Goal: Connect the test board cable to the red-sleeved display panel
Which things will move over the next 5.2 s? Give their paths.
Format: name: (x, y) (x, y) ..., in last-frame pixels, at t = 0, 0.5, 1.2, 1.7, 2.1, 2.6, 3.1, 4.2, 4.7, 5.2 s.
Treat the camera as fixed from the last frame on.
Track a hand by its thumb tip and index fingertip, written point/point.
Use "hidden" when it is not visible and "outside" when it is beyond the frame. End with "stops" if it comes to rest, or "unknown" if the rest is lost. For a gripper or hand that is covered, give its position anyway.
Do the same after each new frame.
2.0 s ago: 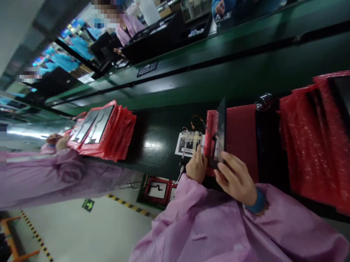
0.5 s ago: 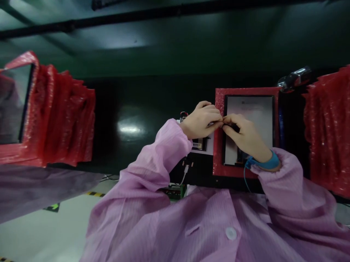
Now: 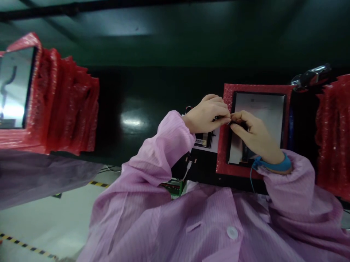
white ribbon cable with USB adapter: (191, 159) (191, 159) (191, 159) (191, 159) (191, 159) (191, 159) (191, 159) (164, 170) (147, 137) (167, 132)
orange flex cable: (230, 118) (230, 119) (209, 88) stops
left hand: (229, 119)/(227, 123) (228, 119)/(226, 125) (175, 116)/(178, 109) (188, 131)/(191, 124) (188, 131)/(194, 121) (188, 132)/(193, 121) (188, 131)/(194, 122) (142, 160)/(154, 165) (72, 140)/(115, 131) (163, 156)/(160, 145)
right hand: (231, 124)/(228, 125) (230, 123)/(229, 126) (269, 118)/(273, 100) (205, 125)/(193, 120) (201, 113)/(197, 113) (201, 113)/(196, 112) (200, 113)/(194, 112) (170, 181)/(165, 167) (139, 167)/(138, 173) (160, 150)/(169, 154)

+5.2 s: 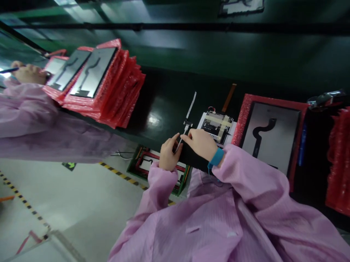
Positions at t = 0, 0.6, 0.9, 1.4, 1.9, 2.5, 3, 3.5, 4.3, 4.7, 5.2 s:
left hand: (181, 144)/(180, 133) (192, 128)/(195, 121) (210, 108)/(210, 110) (212, 106)/(211, 113) (214, 104)/(210, 114) (212, 105)/(208, 109) (210, 109)/(207, 115) (209, 108)/(209, 115) stops
right hand: (181, 136)/(187, 142) (224, 125)/(223, 125) (220, 110)/(218, 112) (219, 110)/(218, 114) (219, 110)/(217, 115) (220, 108)/(218, 109) (219, 109)/(217, 112) (217, 110)/(215, 113) (217, 114)/(216, 114) stops

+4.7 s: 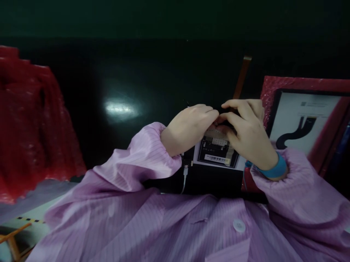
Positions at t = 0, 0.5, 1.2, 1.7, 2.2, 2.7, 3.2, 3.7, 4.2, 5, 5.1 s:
white ribbon cable with USB adapter: (186, 163) (186, 163) (186, 163) (182, 165) (209, 227) (229, 195) (227, 195) (219, 193) (209, 217) (213, 227) (214, 226)
left hand: (209, 117)/(212, 124) (209, 118)/(210, 123) (207, 118)/(200, 113) (188, 162)/(179, 166) (212, 210)/(204, 210) (230, 187)/(225, 179) (229, 142)/(229, 129) (226, 151)/(228, 146) (226, 150)/(214, 147) (218, 200)/(206, 173) (214, 198)/(207, 185)
right hand: (226, 123)/(217, 123) (223, 124)/(219, 122) (223, 124)/(218, 121) (222, 125)/(219, 118) (206, 181)/(203, 156) (242, 147)/(237, 143) (228, 139)/(224, 145) (218, 148)/(207, 149) (276, 189)/(258, 176) (236, 176)/(236, 188) (245, 190)/(247, 201)

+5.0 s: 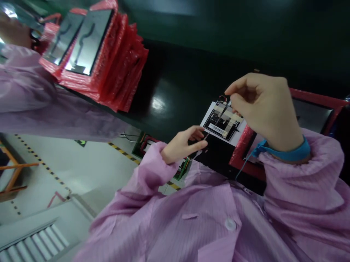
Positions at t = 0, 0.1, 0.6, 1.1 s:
white ribbon cable with USB adapter: (201, 145) (202, 147) (174, 130) (193, 124)
left hand: (209, 142)/(207, 131) (206, 153)/(203, 147) (177, 133)/(178, 136) (197, 130)/(192, 128)
right hand: (227, 96)/(225, 98) (229, 93)/(228, 95) (214, 129)/(207, 126) (221, 107)/(221, 107)

